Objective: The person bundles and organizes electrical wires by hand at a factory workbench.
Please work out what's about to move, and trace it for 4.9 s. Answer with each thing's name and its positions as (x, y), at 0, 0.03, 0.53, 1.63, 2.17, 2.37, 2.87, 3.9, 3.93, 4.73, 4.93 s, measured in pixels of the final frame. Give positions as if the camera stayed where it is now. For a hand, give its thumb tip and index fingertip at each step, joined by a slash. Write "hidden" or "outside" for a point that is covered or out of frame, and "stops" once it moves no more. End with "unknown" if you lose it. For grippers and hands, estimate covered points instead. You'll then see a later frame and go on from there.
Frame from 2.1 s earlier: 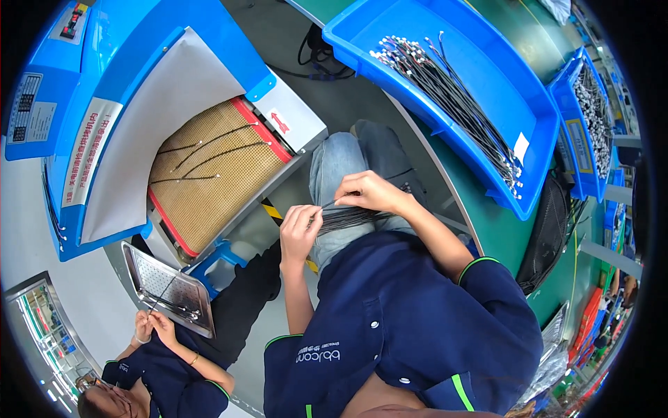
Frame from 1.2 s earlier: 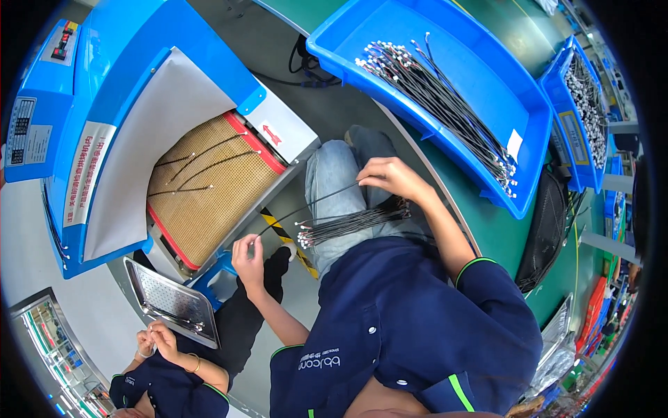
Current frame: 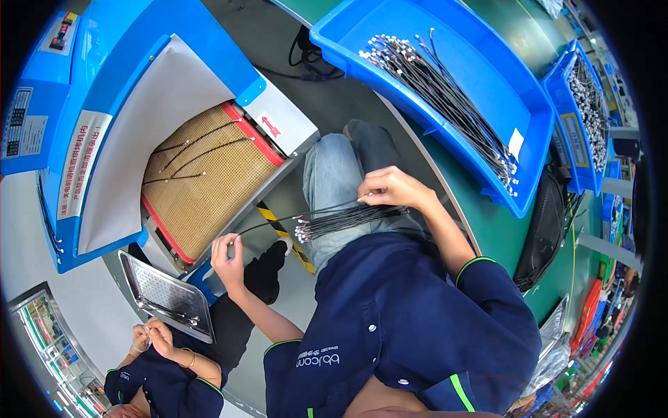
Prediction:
black wire with white connectors: (297, 215) (297, 216) (284, 219) (207, 166) stops
black wire with white connectors: hidden hidden hidden hidden hidden (350, 204) (354, 195) (371, 193) (371, 193) (362, 195) (348, 198)
bundle of black wires: (350, 218) (350, 218) (350, 218) (335, 222) (347, 216) stops
left hand: (237, 237)/(234, 235) (236, 237)/(233, 235) (222, 234)/(219, 232) (207, 212)/(200, 201) (295, 220)/(296, 211) (302, 220)/(303, 216) (307, 218)/(302, 213) (315, 221)/(313, 215) (315, 220)/(313, 214) (308, 218)/(307, 214) (292, 223)/(290, 219)
right hand: (363, 199)/(363, 195) (362, 200)/(363, 196) (346, 210)/(347, 205) (329, 215)/(332, 207) (348, 205)/(347, 200) (344, 205)/(342, 201) (334, 204)/(327, 198) (326, 217)/(324, 211) (326, 217)/(324, 212) (336, 211)/(331, 204) (349, 202)/(343, 194)

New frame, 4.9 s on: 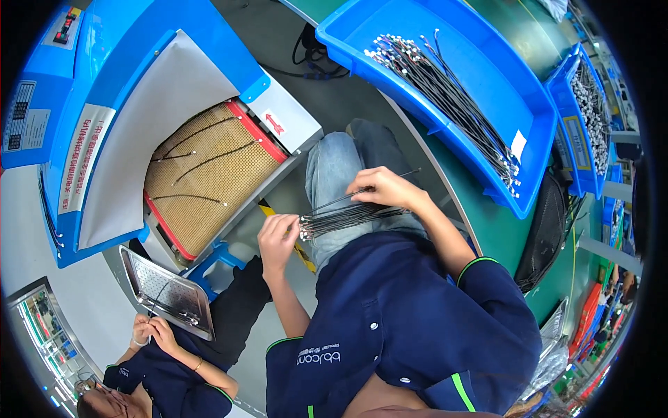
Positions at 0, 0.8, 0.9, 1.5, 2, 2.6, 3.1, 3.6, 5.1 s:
black wire with white connectors: (353, 195) (309, 202) (310, 204) (236, 205) (189, 182) (220, 161) stops
black wire with white connectors: hidden hidden hidden hidden hidden hidden (348, 195) (370, 191) (370, 190)
left hand: (297, 220)/(295, 216) (252, 235)/(250, 232) (250, 236)/(247, 233) (201, 225)/(199, 222) (167, 192)/(164, 189) (273, 209)/(272, 200) (306, 217)/(306, 210) (322, 215)/(320, 211) (322, 213)/(320, 207)
right hand: (354, 200)/(348, 192) (364, 179)/(364, 175) (364, 180)/(363, 176) (313, 177)/(313, 171) (248, 161)/(247, 155) (341, 209)/(344, 202) (341, 200)/(340, 195) (336, 209)/(328, 203) (336, 209)/(331, 205)

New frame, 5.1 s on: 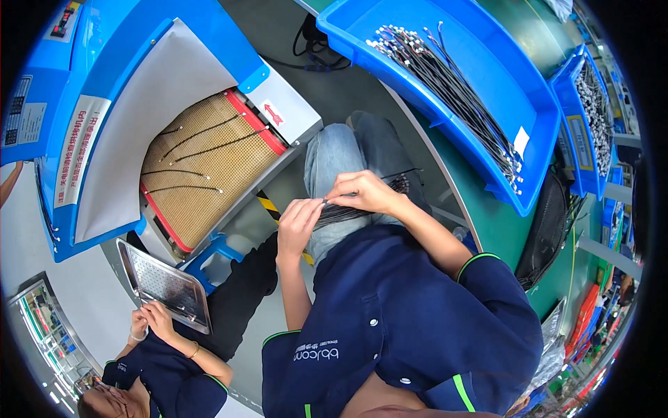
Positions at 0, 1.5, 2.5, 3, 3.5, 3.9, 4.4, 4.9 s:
black wire with white connectors: (371, 182) (309, 196) (215, 161) (207, 150) (212, 137) stops
left hand: (320, 206)/(318, 199) (248, 226)/(246, 222) (160, 180)/(158, 178) (155, 159)/(149, 151) (245, 206)/(244, 195) (283, 220)/(282, 211) (309, 212)/(309, 207) (317, 205)/(314, 202)
right hand: (334, 202)/(330, 197) (367, 175)/(368, 170) (253, 159)/(253, 152) (244, 153)/(243, 142) (328, 201)/(330, 195) (334, 194)/(336, 189) (326, 202)/(322, 196) (327, 201)/(322, 196)

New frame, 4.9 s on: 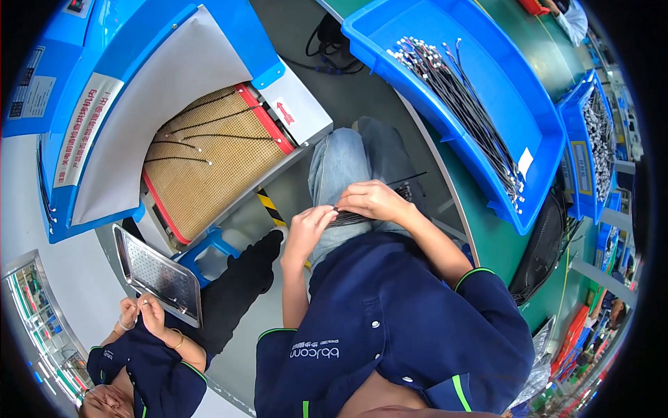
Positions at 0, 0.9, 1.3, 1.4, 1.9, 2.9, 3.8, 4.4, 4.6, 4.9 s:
black wire with white connectors: (380, 187) (360, 193) (323, 192) (323, 191) (319, 193) (317, 207) (278, 189) (218, 159) (229, 149) (229, 149)
left hand: (333, 213)/(331, 209) (318, 211)/(317, 208) (275, 219)/(272, 217) (274, 219)/(270, 216) (272, 224)/(268, 222) (261, 232)/(259, 231) (216, 216)/(213, 214) (164, 178)/(158, 172) (173, 191)/(164, 181) (272, 212)/(270, 201)
right hand: (345, 210)/(341, 205) (355, 200)/(348, 194) (388, 179)/(385, 172) (387, 178)/(386, 170) (393, 178)/(387, 171) (389, 193)/(387, 187) (340, 184)/(341, 180) (264, 162)/(263, 153) (310, 187)/(310, 177) (349, 213)/(352, 205)

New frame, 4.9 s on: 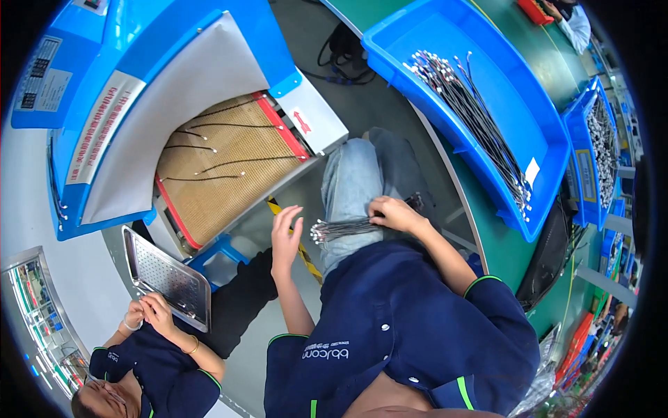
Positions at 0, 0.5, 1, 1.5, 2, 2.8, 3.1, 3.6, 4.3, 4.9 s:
black wire with white connectors: hidden hidden (381, 206) (392, 204) (392, 205) (382, 209) (348, 200) (336, 200) (329, 206) (329, 210)
left hand: (300, 218)/(298, 207) (337, 229)/(336, 221) (346, 226)/(344, 221) (362, 225)/(360, 222) (362, 221)/(361, 215) (352, 221)/(351, 217) (320, 221)/(319, 218) (301, 230)/(299, 227) (292, 236)/(290, 233) (283, 237)/(279, 235)
right hand: (372, 220)/(374, 213) (382, 215)/(382, 210) (384, 214)/(381, 209) (375, 225)/(372, 218) (374, 222)/(372, 216) (380, 215)/(378, 210) (406, 202)/(403, 195) (416, 193)/(416, 188) (415, 195)/(414, 190) (407, 205)/(407, 199)

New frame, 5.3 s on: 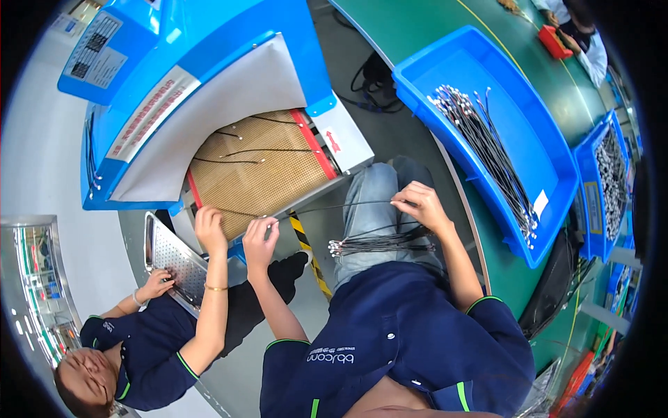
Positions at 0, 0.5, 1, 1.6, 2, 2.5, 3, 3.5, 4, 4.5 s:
black wire with white connectors: (334, 206) (281, 169) (282, 169) (275, 161) stops
bundle of black wires: (380, 242) (380, 242) (380, 242) (375, 239) (384, 246) (381, 245) (373, 258) (379, 258) stops
left hand: (274, 222)/(271, 220) (223, 178)/(222, 175) (228, 176)/(225, 170) (330, 224)/(330, 215) (365, 267)/(363, 237) (381, 249)/(397, 236) (354, 272)/(355, 261) (350, 267)/(347, 256) (354, 259)/(352, 249) (360, 260)/(360, 258)
right hand: (394, 203)/(396, 198) (332, 183)/(334, 178) (331, 180)/(332, 172) (377, 228)/(376, 224) (416, 244)/(417, 233) (452, 287)/(454, 280) (431, 327)/(432, 324) (386, 259)/(386, 253) (389, 250)/(388, 246) (373, 259)/(369, 255)

